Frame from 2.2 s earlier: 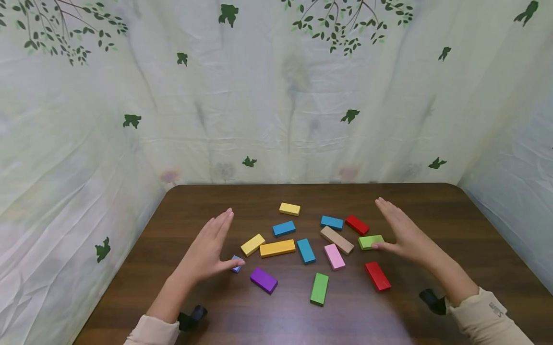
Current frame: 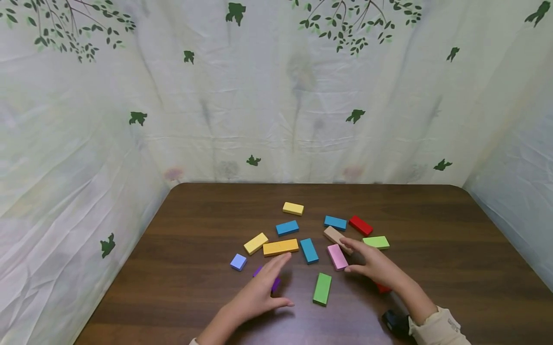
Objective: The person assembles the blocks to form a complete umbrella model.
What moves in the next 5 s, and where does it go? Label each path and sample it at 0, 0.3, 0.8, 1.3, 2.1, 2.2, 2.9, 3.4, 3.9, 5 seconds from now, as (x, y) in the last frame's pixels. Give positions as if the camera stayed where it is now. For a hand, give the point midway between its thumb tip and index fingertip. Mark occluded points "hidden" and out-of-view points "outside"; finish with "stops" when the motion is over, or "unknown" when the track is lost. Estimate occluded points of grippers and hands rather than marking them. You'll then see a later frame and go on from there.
pink block: (338, 257) (338, 257) (337, 257) (335, 257) (334, 257) (334, 257) (329, 258) (324, 259) stops
right hand: (334, 254) (332, 255) (329, 256) (328, 256) (326, 256) (326, 256) (321, 257) (316, 258) stops

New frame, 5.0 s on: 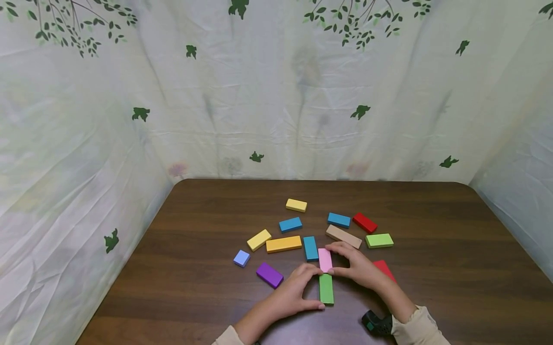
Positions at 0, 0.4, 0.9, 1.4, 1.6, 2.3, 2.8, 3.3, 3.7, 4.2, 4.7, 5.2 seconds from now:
left hand: (318, 288) (318, 287) (318, 287) (318, 285) (317, 285) (316, 286) (316, 286) (316, 287) (316, 287) (315, 287) (315, 287) (307, 270)
right hand: (318, 258) (317, 258) (316, 261) (315, 262) (315, 262) (315, 261) (315, 262) (314, 263) (314, 265) (314, 268) unknown

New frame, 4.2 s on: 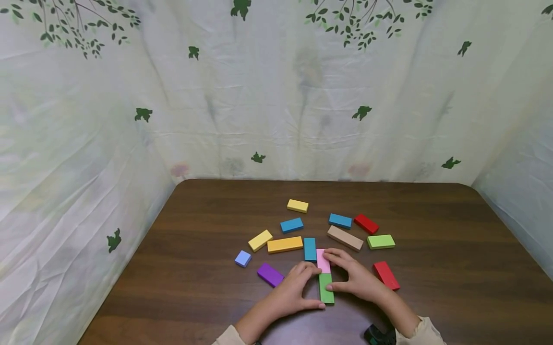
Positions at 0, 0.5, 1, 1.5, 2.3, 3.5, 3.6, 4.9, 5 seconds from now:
blue block: (310, 249) (310, 249) (310, 249) (310, 249) (310, 249) (308, 244) (307, 242) (315, 237) (315, 237)
purple block: (270, 275) (270, 275) (266, 273) (260, 271) (257, 264) (255, 259) stops
left hand: (316, 287) (316, 287) (309, 270) (300, 261) (297, 253) (298, 244) (298, 242) (305, 236) (305, 236)

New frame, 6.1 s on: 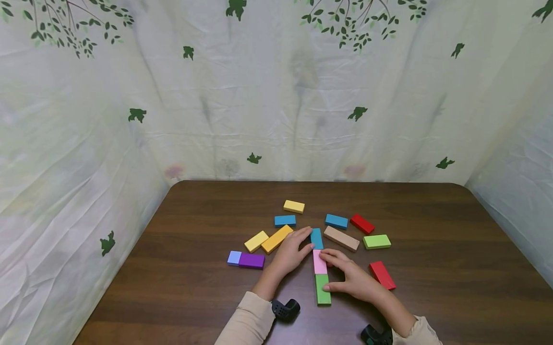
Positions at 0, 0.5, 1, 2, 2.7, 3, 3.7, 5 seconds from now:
long orange block: (277, 239) (277, 239) (277, 239) (277, 239) (277, 239) (277, 239) (278, 237) (290, 235)

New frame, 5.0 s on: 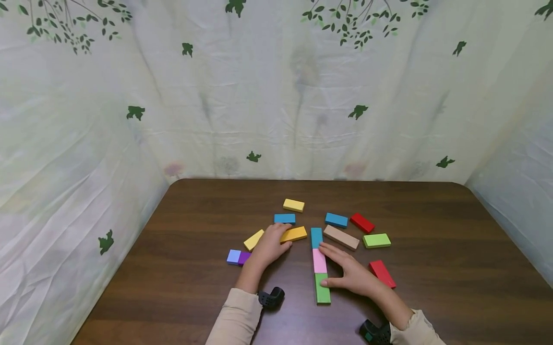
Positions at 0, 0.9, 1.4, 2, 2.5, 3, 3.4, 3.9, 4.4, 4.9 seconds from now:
long orange block: (291, 235) (296, 227) (299, 225) (301, 224) (301, 224) (302, 224) (301, 224) (302, 224) (310, 223) (310, 223)
left hand: (284, 233) (287, 226) (291, 224) (291, 224) (292, 223) (292, 223) (292, 223) (294, 223) (303, 228) (305, 232)

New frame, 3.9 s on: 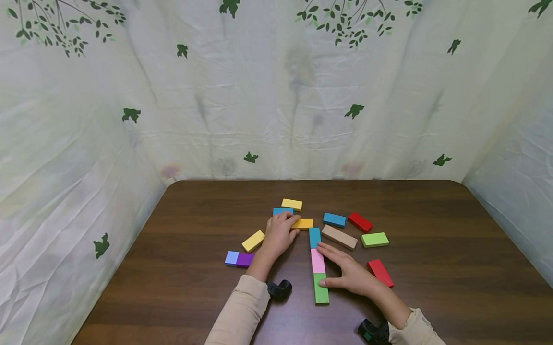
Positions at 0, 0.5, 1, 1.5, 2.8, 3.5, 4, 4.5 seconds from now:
left hand: (292, 223) (301, 229) stops

